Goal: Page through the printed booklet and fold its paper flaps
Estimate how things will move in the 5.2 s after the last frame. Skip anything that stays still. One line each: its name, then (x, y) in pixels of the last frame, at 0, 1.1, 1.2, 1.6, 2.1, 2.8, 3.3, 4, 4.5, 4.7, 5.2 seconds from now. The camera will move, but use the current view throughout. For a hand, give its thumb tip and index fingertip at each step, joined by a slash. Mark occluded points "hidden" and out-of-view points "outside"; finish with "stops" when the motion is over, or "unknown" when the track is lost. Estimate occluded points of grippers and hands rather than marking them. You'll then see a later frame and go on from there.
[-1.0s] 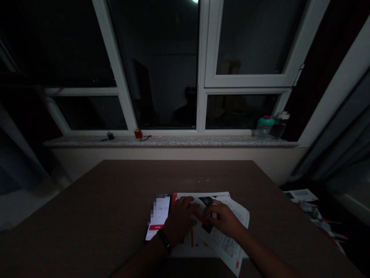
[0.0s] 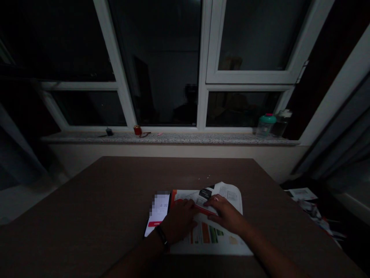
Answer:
left hand: (195, 224)/(200, 214) (197, 233)/(204, 219) (198, 235)/(204, 219) (206, 243)/(209, 223) (200, 230)/(208, 224) (198, 227)/(206, 224) (199, 228)/(207, 226) (199, 229)/(207, 226) (199, 228)/(207, 227) (199, 228)/(207, 227) (197, 227)/(202, 220)
right hand: (209, 217)/(204, 207) (212, 217)/(206, 212) (212, 218)/(206, 212) (211, 217)/(208, 211) (215, 218)/(208, 213) (215, 219)/(209, 214) (215, 219)/(210, 215) stops

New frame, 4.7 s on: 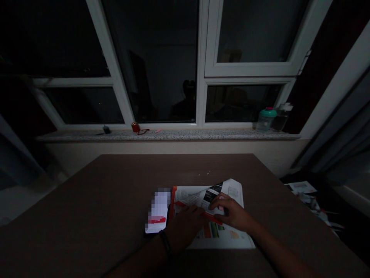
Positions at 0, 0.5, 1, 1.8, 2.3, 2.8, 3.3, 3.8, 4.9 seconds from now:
left hand: (200, 224)/(208, 222) (197, 223)/(203, 216) (189, 218)/(192, 206) (197, 229)/(196, 207) (188, 220)/(196, 207) (188, 221)/(195, 208) (187, 220)/(195, 207) (188, 220)/(192, 206) (190, 220)/(190, 205)

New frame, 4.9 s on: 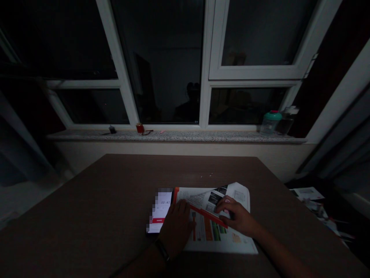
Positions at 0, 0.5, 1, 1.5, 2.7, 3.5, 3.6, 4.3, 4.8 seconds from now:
left hand: (191, 221)/(192, 206) (191, 221)/(192, 206) (191, 222)/(191, 207) (191, 221)/(191, 206) (196, 229)/(198, 209) (195, 224)/(197, 208) stops

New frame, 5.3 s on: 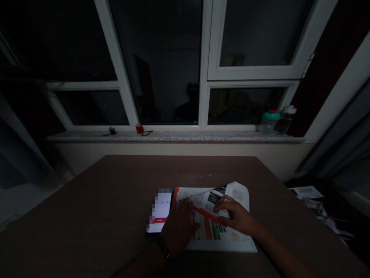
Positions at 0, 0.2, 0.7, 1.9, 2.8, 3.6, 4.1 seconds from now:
right hand: (219, 218)/(216, 214) (219, 218)/(216, 214) (220, 220)/(217, 216) (215, 220)/(211, 221) (211, 215)/(205, 212) (211, 217)/(207, 215) (212, 216)/(208, 216)

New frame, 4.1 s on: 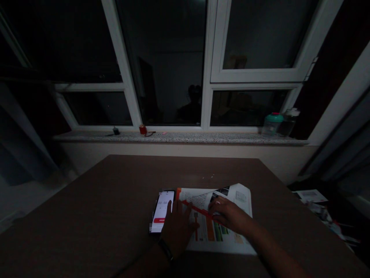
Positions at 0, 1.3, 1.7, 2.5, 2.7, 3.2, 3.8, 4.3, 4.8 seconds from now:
left hand: (196, 224)/(193, 205) (201, 224)/(199, 203) (200, 221)/(198, 203) (197, 221)/(193, 203) (197, 223)/(193, 204) (200, 227)/(198, 205) (200, 224)/(198, 209) stops

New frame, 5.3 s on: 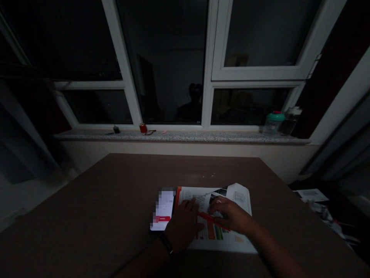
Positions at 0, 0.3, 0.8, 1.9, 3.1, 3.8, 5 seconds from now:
printed booklet with orange-edged pages: (214, 217) (214, 217) (214, 217) (214, 217) (214, 217) (214, 218) (215, 227)
left hand: (202, 226)/(201, 206) (204, 229)/(201, 206) (206, 228)/(202, 203) (197, 217)/(198, 209) (203, 220)/(201, 203) (208, 214)/(205, 204) (195, 217)/(201, 201)
right hand: (215, 220)/(209, 216) (215, 220)/(209, 217) (216, 220)/(209, 216) (214, 217)/(209, 215) (219, 208)/(211, 202) (217, 215)/(211, 211) (219, 219)/(212, 211)

